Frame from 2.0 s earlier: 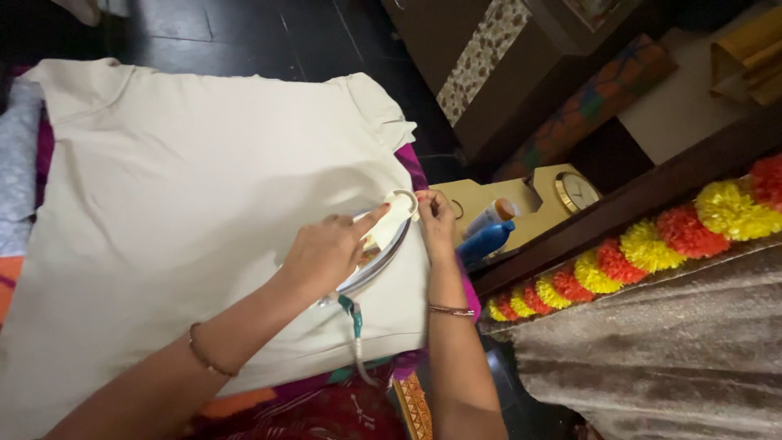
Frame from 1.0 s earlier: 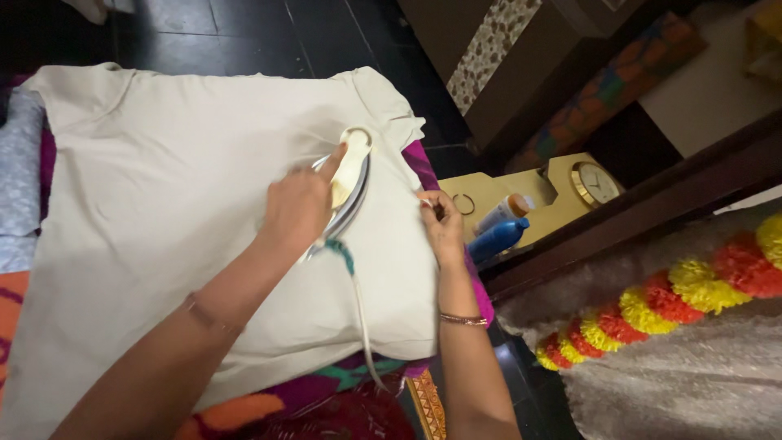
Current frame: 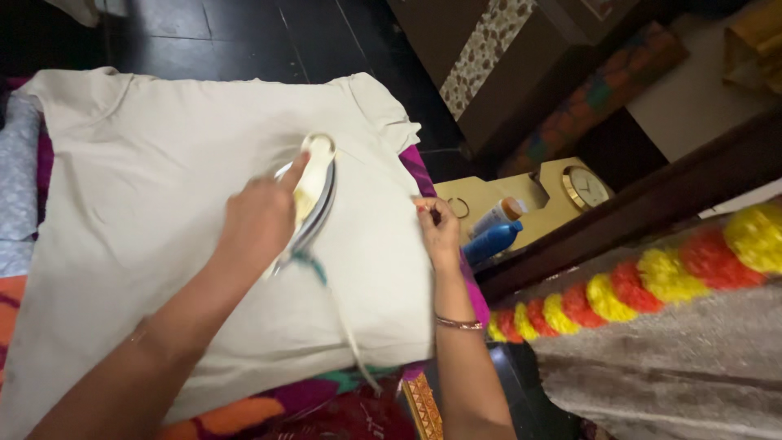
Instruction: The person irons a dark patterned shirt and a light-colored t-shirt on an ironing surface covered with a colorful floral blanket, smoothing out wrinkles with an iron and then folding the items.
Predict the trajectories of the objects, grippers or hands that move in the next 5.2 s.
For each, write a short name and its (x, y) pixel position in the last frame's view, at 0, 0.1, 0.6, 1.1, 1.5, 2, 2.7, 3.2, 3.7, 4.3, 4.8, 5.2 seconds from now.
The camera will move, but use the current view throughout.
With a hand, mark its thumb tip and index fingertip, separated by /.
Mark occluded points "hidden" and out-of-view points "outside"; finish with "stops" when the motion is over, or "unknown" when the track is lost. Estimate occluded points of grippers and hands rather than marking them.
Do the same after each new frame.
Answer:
cream and chrome electric iron: (303, 203) (279, 239) (256, 215) (204, 298) (192, 270) (166, 328) (339, 326) (211, 375) (313, 314) (241, 331) (268, 209) (247, 245)
left hand: (277, 199)/(302, 154) (251, 244)/(271, 195) (239, 214)/(248, 164) (177, 315)/(177, 252) (168, 276)/(168, 216) (142, 343)/(147, 278) (343, 321)/(380, 288) (176, 391)/(230, 337) (316, 312)/(349, 275) (217, 350)/(236, 279) (256, 205)/(262, 161) (228, 249)/(237, 194)

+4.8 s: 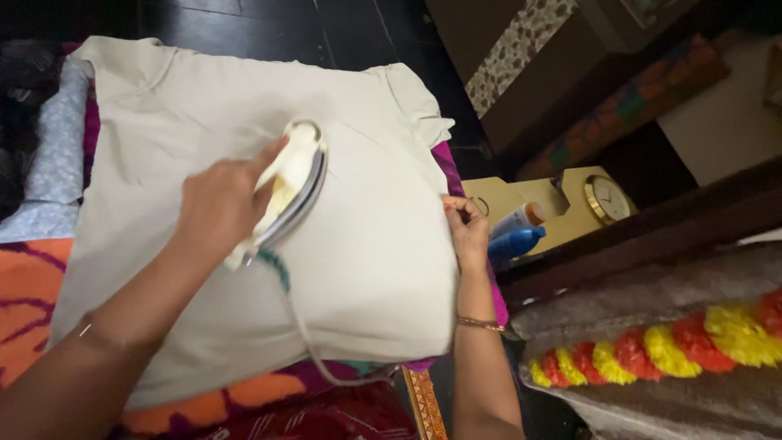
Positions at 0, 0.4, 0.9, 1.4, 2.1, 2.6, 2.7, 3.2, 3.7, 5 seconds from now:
cream and chrome electric iron: (283, 191) (259, 228) (224, 222) (233, 192) (211, 193) (185, 323) (189, 317) (273, 220) (282, 293) (314, 239)
left hand: (272, 185)/(282, 139) (240, 230)/(253, 174) (206, 222)/(205, 168) (216, 192)/(219, 136) (193, 189)/(192, 134) (163, 339)/(160, 267) (170, 333)/(168, 261) (263, 217)/(274, 164) (264, 296)/(281, 238) (173, 296)/(141, 250)
right hand: (447, 207)/(444, 200) (449, 210)/(448, 203) (447, 214)/(444, 206) (445, 210)/(444, 202) (450, 213)/(448, 206) (445, 211)/(443, 204) (445, 212)/(444, 206) (445, 211)/(444, 203) (445, 216)/(443, 209) (341, 233)/(325, 185)

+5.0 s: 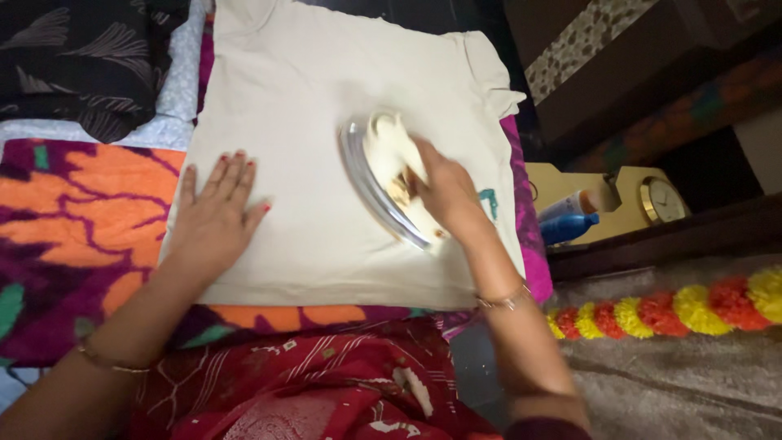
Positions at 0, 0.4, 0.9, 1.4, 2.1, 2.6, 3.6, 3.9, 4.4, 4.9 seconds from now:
cream and chrome electric iron: (393, 181) (447, 259) (280, 273) (414, 261) (306, 126) (343, 132) (370, 106) (372, 74) (404, 125) (420, 96)
left hand: (266, 205)/(248, 160) (253, 203)/(240, 162) (195, 157)/(223, 146) (259, 209)/(252, 171) (271, 212)/(260, 169) (270, 217)/(259, 175) (272, 214)/(264, 173) (265, 213)/(261, 174) stops
right hand: (418, 180)/(414, 134) (485, 256)/(466, 232) (322, 255)/(301, 235) (450, 264)/(445, 227) (357, 137)/(315, 72) (387, 140)/(357, 79) (413, 113)/(387, 53) (404, 80)/(391, 20) (446, 139)/(427, 78) (450, 100)/(443, 47)

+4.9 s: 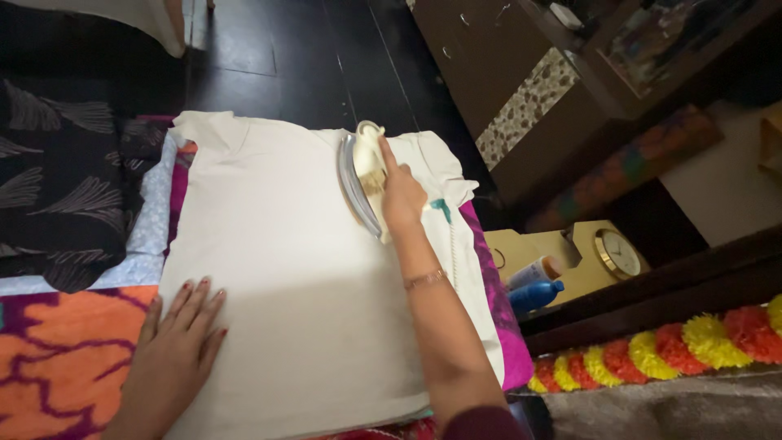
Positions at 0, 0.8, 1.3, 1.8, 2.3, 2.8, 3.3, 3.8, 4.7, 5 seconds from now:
cream and chrome electric iron: (368, 181) (407, 186) (425, 179) (414, 240) (388, 269) (359, 287) (357, 304) (322, 266) (355, 245) (372, 282)
left hand: (222, 330)/(217, 290) (224, 327)/(220, 290) (220, 327)/(220, 288) (219, 324)/(216, 288) (218, 317)/(217, 282) (227, 319)/(218, 276) (300, 296)/(286, 254) (264, 274)/(254, 238) (292, 300)/(274, 260) (289, 303)/(271, 261)
right hand: (398, 179)/(381, 137) (435, 187)/(425, 144) (449, 182)/(446, 139) (452, 243)/(427, 194) (432, 275)/(400, 226) (400, 285)/(367, 240) (396, 309)/(368, 257) (356, 260)/(320, 216) (381, 239)/(363, 194) (411, 286)/(380, 237)

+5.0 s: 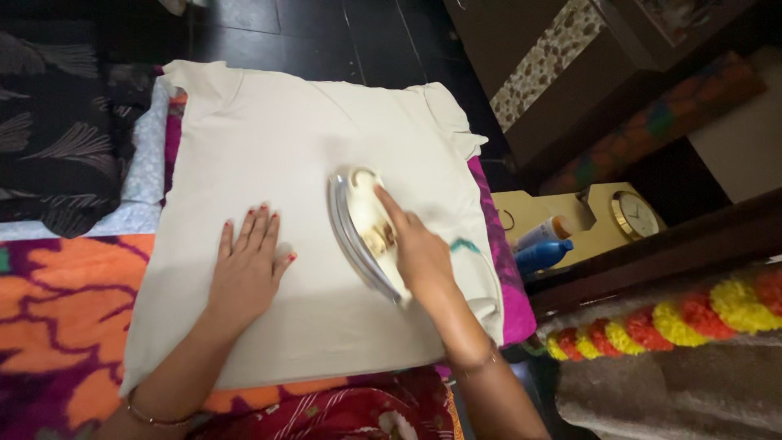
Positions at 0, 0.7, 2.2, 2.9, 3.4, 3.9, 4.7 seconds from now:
cream and chrome electric iron: (371, 235) (391, 204) (430, 188) (441, 174) (426, 223) (421, 187) (378, 275)
left hand: (291, 255)/(272, 214) (294, 246)/(274, 206) (290, 254)/(271, 214) (292, 250)/(273, 211) (283, 252)/(265, 214) (293, 248)/(272, 208) (283, 238)/(266, 202)
right hand: (411, 239)/(379, 190) (427, 208)/(405, 156) (461, 198)/(447, 141) (470, 182)/(463, 131) (466, 230)/(438, 185) (453, 195)/(440, 143) (425, 275)/(385, 234)

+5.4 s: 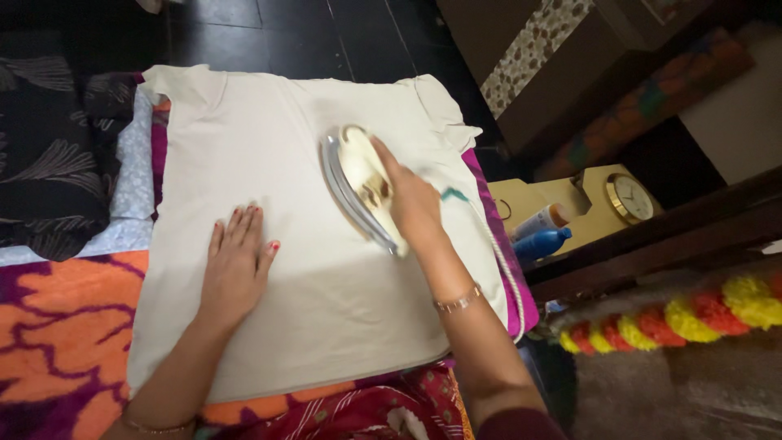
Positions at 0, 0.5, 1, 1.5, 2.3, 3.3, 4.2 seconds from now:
cream and chrome electric iron: (365, 189) (429, 222) (428, 161) (422, 217) (385, 228) (319, 211) (383, 285)
left hand: (273, 244)/(255, 208) (296, 248)/(280, 210) (277, 240)/(258, 206) (285, 244)/(266, 207) (277, 238)/(260, 204) (212, 211)/(211, 187) (206, 206)/(204, 180)
right hand: (402, 186)/(375, 137) (473, 233)/(454, 179) (459, 165)/(447, 112) (465, 225)/(443, 169) (430, 241)/(397, 188) (353, 211)/(316, 166) (411, 278)/(395, 241)

